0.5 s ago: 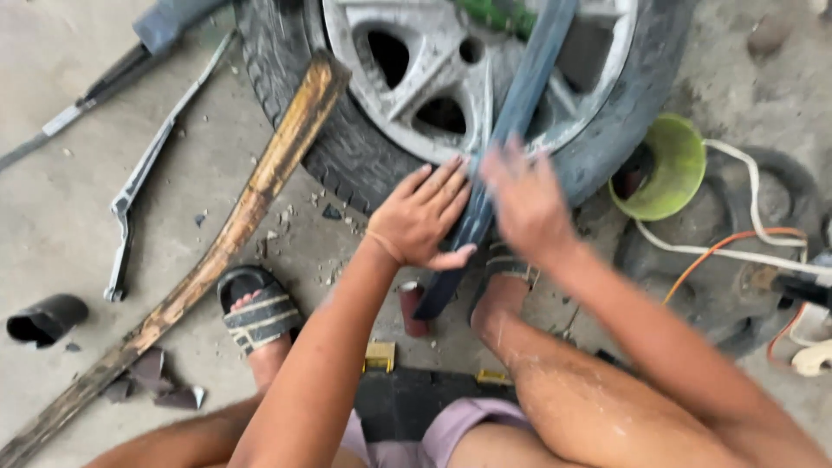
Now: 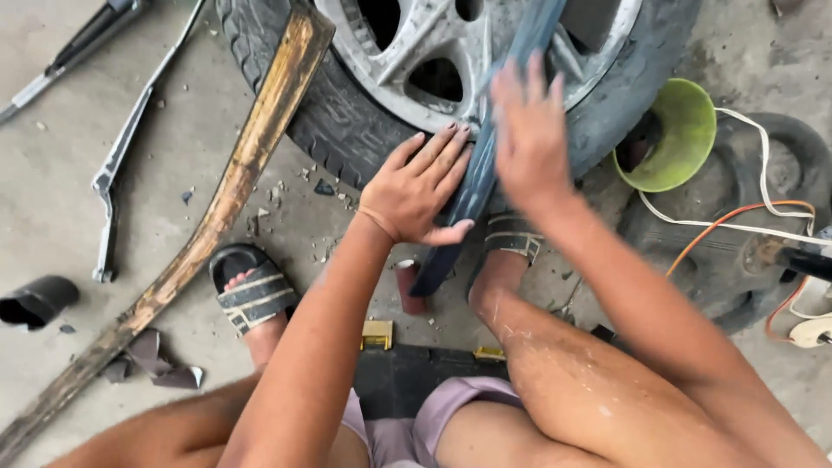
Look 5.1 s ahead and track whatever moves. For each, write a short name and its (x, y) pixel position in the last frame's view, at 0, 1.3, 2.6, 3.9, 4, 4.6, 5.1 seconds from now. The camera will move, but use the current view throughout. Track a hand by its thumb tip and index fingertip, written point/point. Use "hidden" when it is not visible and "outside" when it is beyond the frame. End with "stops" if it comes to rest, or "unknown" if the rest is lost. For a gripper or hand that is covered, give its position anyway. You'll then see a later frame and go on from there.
long blue-grey plastic trim strip: (502, 104) (507, 96) (512, 96) (516, 88) (512, 98) (522, 81) (552, 50)
small folded sandpaper piece: hidden (512, 67) hidden hidden (523, 60) (542, 63) (561, 67)
left hand: (475, 224)/(471, 148) (474, 221)/(473, 147) (477, 223)/(473, 149) (478, 226)/(469, 153) (479, 220)/(476, 146) (480, 224)/(476, 149) (489, 211)/(489, 173)
right hand: (504, 105)/(499, 65) (518, 90)/(516, 56) (506, 150)/(490, 123) (492, 158)/(479, 133) (531, 80)/(526, 49) (501, 114)/(492, 84) (579, 70)/(560, 32)

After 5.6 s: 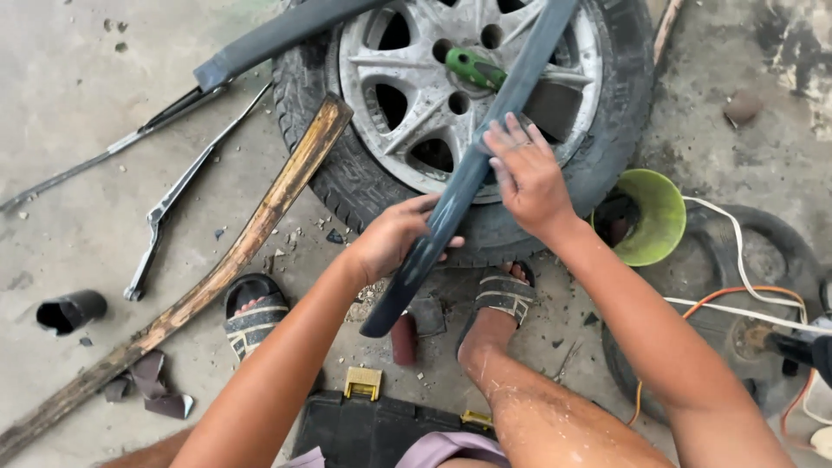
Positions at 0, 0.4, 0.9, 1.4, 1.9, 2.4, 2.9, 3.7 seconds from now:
long blue-grey plastic trim strip: (491, 133) (486, 144) (487, 145) (482, 152) (482, 157) (481, 160) (479, 164) (480, 154)
small folded sandpaper piece: (491, 140) (476, 178) (493, 159) (491, 152) (498, 166) (443, 222) (446, 215) (504, 162)
left hand: (432, 233)/(452, 198) (406, 180)/(458, 198) (397, 176)/(459, 200) (396, 170)/(462, 195) (390, 171)/(457, 198) (390, 176)/(455, 201) (389, 175)/(457, 201) (442, 208)/(457, 195)
right hand: (492, 159)/(483, 134) (469, 193)/(454, 179) (487, 177)/(477, 160) (505, 166)/(488, 150) (489, 175)/(488, 167) (453, 239)/(438, 229) (444, 232)/(437, 222) (534, 155)/(515, 155)

